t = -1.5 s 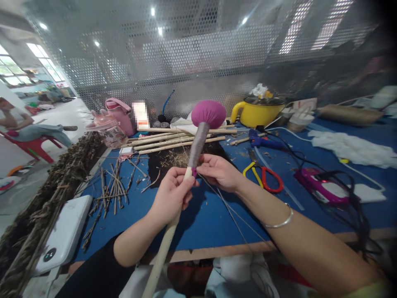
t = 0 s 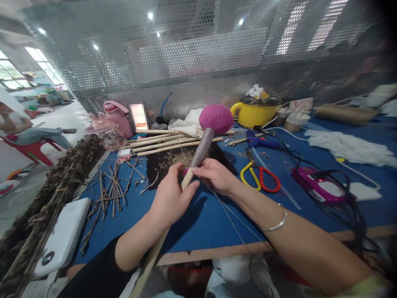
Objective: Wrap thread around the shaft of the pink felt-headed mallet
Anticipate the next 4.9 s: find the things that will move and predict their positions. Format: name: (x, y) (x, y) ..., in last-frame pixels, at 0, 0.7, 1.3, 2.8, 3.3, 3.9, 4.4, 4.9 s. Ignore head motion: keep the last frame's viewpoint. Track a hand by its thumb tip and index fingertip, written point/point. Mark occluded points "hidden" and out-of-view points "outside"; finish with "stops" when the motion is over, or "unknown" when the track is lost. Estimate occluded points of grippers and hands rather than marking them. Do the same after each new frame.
thin gray thread: (227, 212) (231, 212) (223, 211) (217, 206) (215, 207) (219, 209) stops
left hand: (197, 181)/(186, 167) (186, 167)/(191, 176) (188, 172)/(197, 186) (188, 177)/(183, 173) (189, 181)/(186, 174) (192, 174)/(198, 181) (191, 174)/(186, 176) (190, 173)/(187, 176)

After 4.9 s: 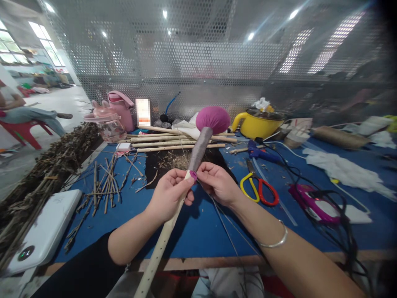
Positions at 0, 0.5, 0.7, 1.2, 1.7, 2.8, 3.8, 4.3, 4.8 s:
left hand: (195, 176)/(190, 179) (194, 178)/(190, 170) (198, 190)/(195, 175) (195, 179)/(189, 173) (195, 177)/(200, 181) (193, 176)/(189, 174) (194, 186)/(194, 178) (194, 182)/(191, 177) (199, 185)/(195, 181)

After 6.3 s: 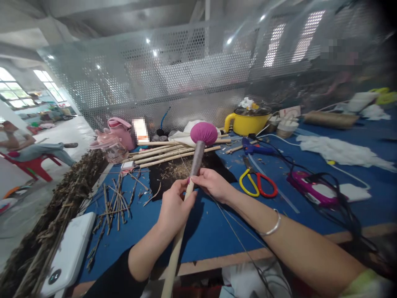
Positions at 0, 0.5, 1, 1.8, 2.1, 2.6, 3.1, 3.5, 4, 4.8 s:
thin gray thread: (228, 220) (227, 218) (228, 220) (223, 215) (222, 216) (220, 215) (221, 218) (222, 220) (222, 216) (223, 213)
left hand: (196, 192)/(192, 182) (195, 186)/(198, 186) (194, 185)/(191, 183) (192, 184)/(199, 187) (197, 196)/(193, 179) (193, 191)/(190, 183) (194, 188)/(191, 181) (194, 193)/(185, 178) (192, 184)/(184, 173) (193, 188)/(193, 184)

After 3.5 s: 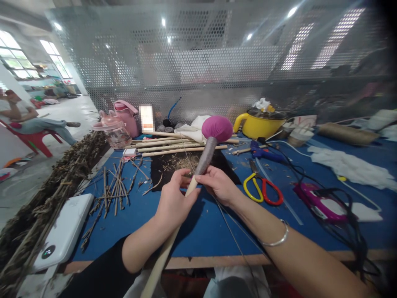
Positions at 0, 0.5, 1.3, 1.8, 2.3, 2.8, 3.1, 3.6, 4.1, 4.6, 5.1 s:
pink felt-headed mallet: (192, 186) (192, 183) (190, 184) (188, 182) (186, 181) (188, 181) (193, 187) (184, 181) (162, 181) (163, 174) (162, 176)
thin gray thread: (226, 221) (226, 217) (227, 214) (226, 215) (226, 215) (227, 216) (230, 218) (233, 221) (224, 220) (206, 196) hidden
left hand: (198, 190)/(190, 173) (199, 180)/(189, 168) (198, 185)/(197, 180) (196, 184)/(195, 179) (194, 179)/(193, 175) (194, 178)/(192, 181) (196, 179)/(197, 186) (192, 169)/(192, 179) (164, 155)/(169, 163) (159, 155)/(167, 160) (159, 157)/(164, 161)
right hand: (195, 178)/(197, 174) (198, 175)/(195, 179) (201, 177)/(198, 179) (199, 174)/(195, 176) (199, 174)/(196, 177) (200, 174)/(201, 173) (201, 175)/(197, 175) (196, 180)/(196, 178) (227, 171)/(216, 187) (182, 146)/(187, 147) unknown

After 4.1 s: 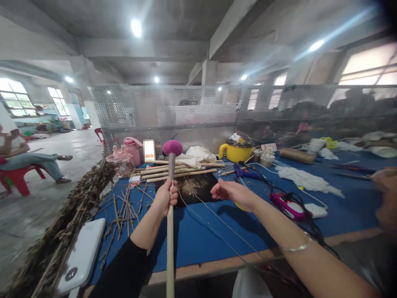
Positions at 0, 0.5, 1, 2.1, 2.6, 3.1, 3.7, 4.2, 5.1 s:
pink felt-headed mallet: (171, 197) (171, 191) (170, 194) (170, 193) (169, 195) (177, 194) (185, 194) (189, 195) (196, 198)
thin gray thread: (221, 219) (206, 214) hidden (216, 147) (217, 175) (219, 218) (220, 222) (219, 217) (224, 217)
left hand: (171, 176)/(176, 183) (167, 177)/(174, 180) (166, 178)/(172, 181) (168, 180)/(173, 184) (168, 179)/(171, 184) (183, 179)/(185, 189) (190, 187)/(191, 197) (192, 192)/(190, 194) (199, 191)/(202, 203)
right hand: (218, 182)/(212, 197) (181, 171)/(185, 172) unknown

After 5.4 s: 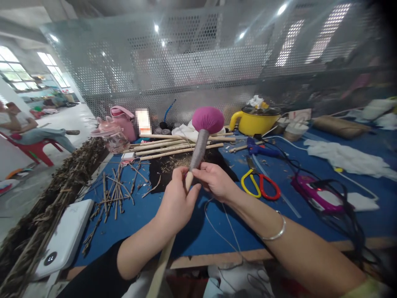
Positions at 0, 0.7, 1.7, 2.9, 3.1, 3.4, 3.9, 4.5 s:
thin gray thread: (228, 219) (224, 211) (220, 210) (223, 213) stops
left hand: (199, 183)/(190, 171) (186, 173)/(186, 177) (191, 179)/(186, 179) (188, 173)/(187, 177) (188, 172)/(187, 177) (187, 175)/(191, 178) (203, 190)/(193, 172) (192, 177)/(188, 172)

